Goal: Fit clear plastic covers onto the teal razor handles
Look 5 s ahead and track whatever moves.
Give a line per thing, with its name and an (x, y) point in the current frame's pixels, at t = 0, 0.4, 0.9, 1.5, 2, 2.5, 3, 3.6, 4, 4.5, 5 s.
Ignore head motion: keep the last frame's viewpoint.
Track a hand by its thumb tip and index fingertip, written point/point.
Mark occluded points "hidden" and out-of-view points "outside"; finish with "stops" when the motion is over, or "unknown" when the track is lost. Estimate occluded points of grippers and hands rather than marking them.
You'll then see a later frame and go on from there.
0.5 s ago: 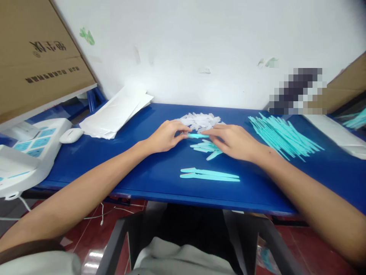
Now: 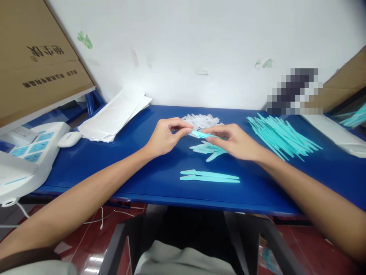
teal razor handle: (205, 136) (204, 137) (208, 135) (219, 146) (216, 147) hidden hidden hidden hidden hidden hidden
pair of teal razor handles: (209, 176) (209, 176) (209, 176) (209, 176) (209, 176) (209, 176) (204, 176) (198, 168) (226, 105) (231, 114) (221, 124)
left hand: (193, 129)/(193, 129) (193, 131)/(181, 141) (187, 125)/(182, 133) (180, 125)/(169, 134) (178, 130)/(175, 136) (176, 132)/(179, 132) (169, 125)/(169, 123) (177, 127)/(173, 123) (173, 133)/(171, 133) (176, 137)/(179, 137) (181, 138)/(188, 131)
right hand: (206, 139)/(197, 135) (205, 140)/(198, 143) (212, 138)/(208, 138) (219, 150)/(218, 150) (218, 150)/(216, 145) (217, 182)/(214, 174) (213, 179)/(221, 184) (205, 168)/(209, 171) (228, 113)/(227, 113) (236, 116)/(230, 117) (223, 126)/(221, 129)

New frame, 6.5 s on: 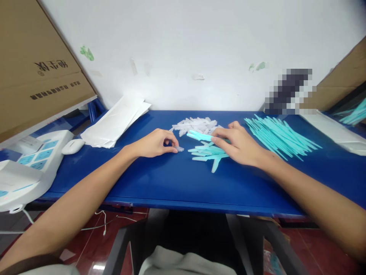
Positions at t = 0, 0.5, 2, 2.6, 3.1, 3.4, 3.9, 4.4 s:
clear plastic razor cover: (180, 149) (181, 144) (182, 135) (183, 135) (183, 134) (184, 133) (185, 136) (189, 136)
left hand: (180, 152)/(179, 150) (180, 145)/(182, 145) (182, 140)/(179, 132) (182, 140)/(178, 135) (180, 133)/(181, 131) (181, 134)/(180, 131) (182, 134)/(180, 132) (190, 132)/(185, 132)
right hand: (212, 138)/(213, 145) (211, 139)/(210, 143) (209, 141)/(202, 143) (209, 142)/(203, 142) (207, 145)/(200, 140) (208, 143)/(201, 140) (209, 145)/(198, 141) (206, 144)/(196, 141)

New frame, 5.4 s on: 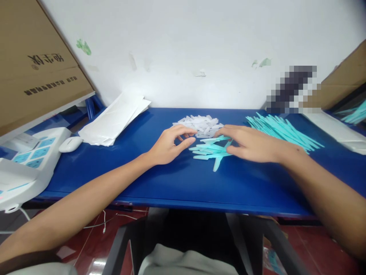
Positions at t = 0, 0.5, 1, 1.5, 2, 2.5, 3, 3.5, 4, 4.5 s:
bunch of capped teal razors: (215, 151) (219, 153) (218, 141) (214, 150) (219, 130) (235, 109) (237, 118) (243, 114) (234, 119) (230, 122)
left hand: (196, 140)/(199, 135) (193, 138)/(198, 136) (183, 125)/(192, 126) (184, 125)/(191, 128) (211, 95)/(228, 92) (256, 54)/(257, 97) (251, 88)/(255, 103) (256, 69)/(253, 110) (237, 105)/(259, 97) (248, 105)/(243, 124)
right hand: (225, 146)/(214, 140) (225, 157)/(220, 152) (220, 147)/(219, 145) (218, 157)/(220, 154) (201, 136)/(204, 149) (194, 125)/(210, 135) (197, 131)/(205, 136) (195, 133)/(213, 139) (197, 136)/(210, 140) (191, 134)/(204, 133)

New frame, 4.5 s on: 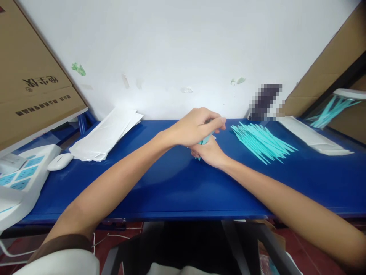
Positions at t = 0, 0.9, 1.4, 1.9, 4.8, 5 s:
bunch of capped teal razors: (205, 141) (206, 141) (201, 140) (193, 147) hidden hidden
white packaging bag: (108, 132) (108, 132) (116, 129) (122, 102) (313, 130) (304, 130)
left hand: (226, 121)/(225, 136) (227, 118)/(221, 129) (133, 132)/(120, 119) (120, 96)/(130, 100) (159, 134)/(163, 139) (152, 126)/(155, 131)
right hand: (182, 146)/(193, 145) (185, 145)/(199, 148) (185, 148)/(197, 151) (185, 153)/(196, 157) (290, 121)/(304, 121) (281, 107)/(292, 110)

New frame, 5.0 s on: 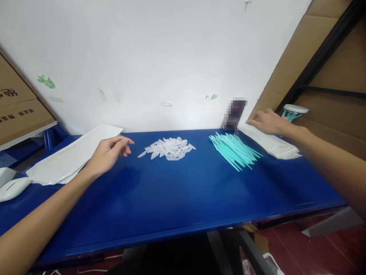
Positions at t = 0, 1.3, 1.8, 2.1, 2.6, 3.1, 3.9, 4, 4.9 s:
bunch of uncapped teal razor handles: hidden hidden hidden (240, 152) (191, 168) (169, 180) (174, 186) (172, 187) (175, 188)
teal razor handle: hidden hidden hidden hidden (193, 156) (205, 164) stops
left hand: (130, 142)/(134, 147) (132, 150)/(132, 157) (132, 151)/(133, 157) (132, 150)/(133, 157) (132, 151)/(133, 158) (148, 165)/(139, 173) (160, 184)/(165, 161) (164, 186)/(168, 162) (166, 181)/(170, 162)
right hand: (246, 120)/(255, 123) (226, 150)/(237, 151) (228, 150)/(240, 150) (230, 147)/(239, 150) (193, 173)/(198, 172) (167, 189)/(174, 178) (181, 195)/(179, 187) (176, 182)/(177, 181) (175, 180)/(182, 178)

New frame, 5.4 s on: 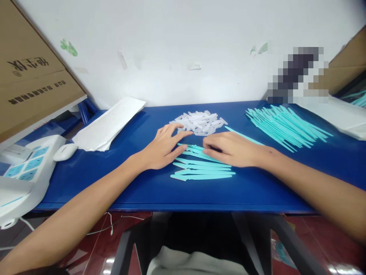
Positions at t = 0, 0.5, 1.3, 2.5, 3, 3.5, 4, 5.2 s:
teal razor handle: (249, 139) (249, 139) hidden hidden (231, 142) (214, 147) (211, 148) (209, 147)
left hand: (188, 147)/(194, 135) (192, 148)/(193, 132) (192, 151)/(195, 134) (196, 163)/(202, 146) (177, 127)/(180, 134) (176, 137)/(176, 142) (187, 159)/(195, 149) (182, 147)/(189, 138)
right hand: (204, 152)/(213, 154) (206, 155)/(213, 154) (213, 149)/(217, 149) unknown

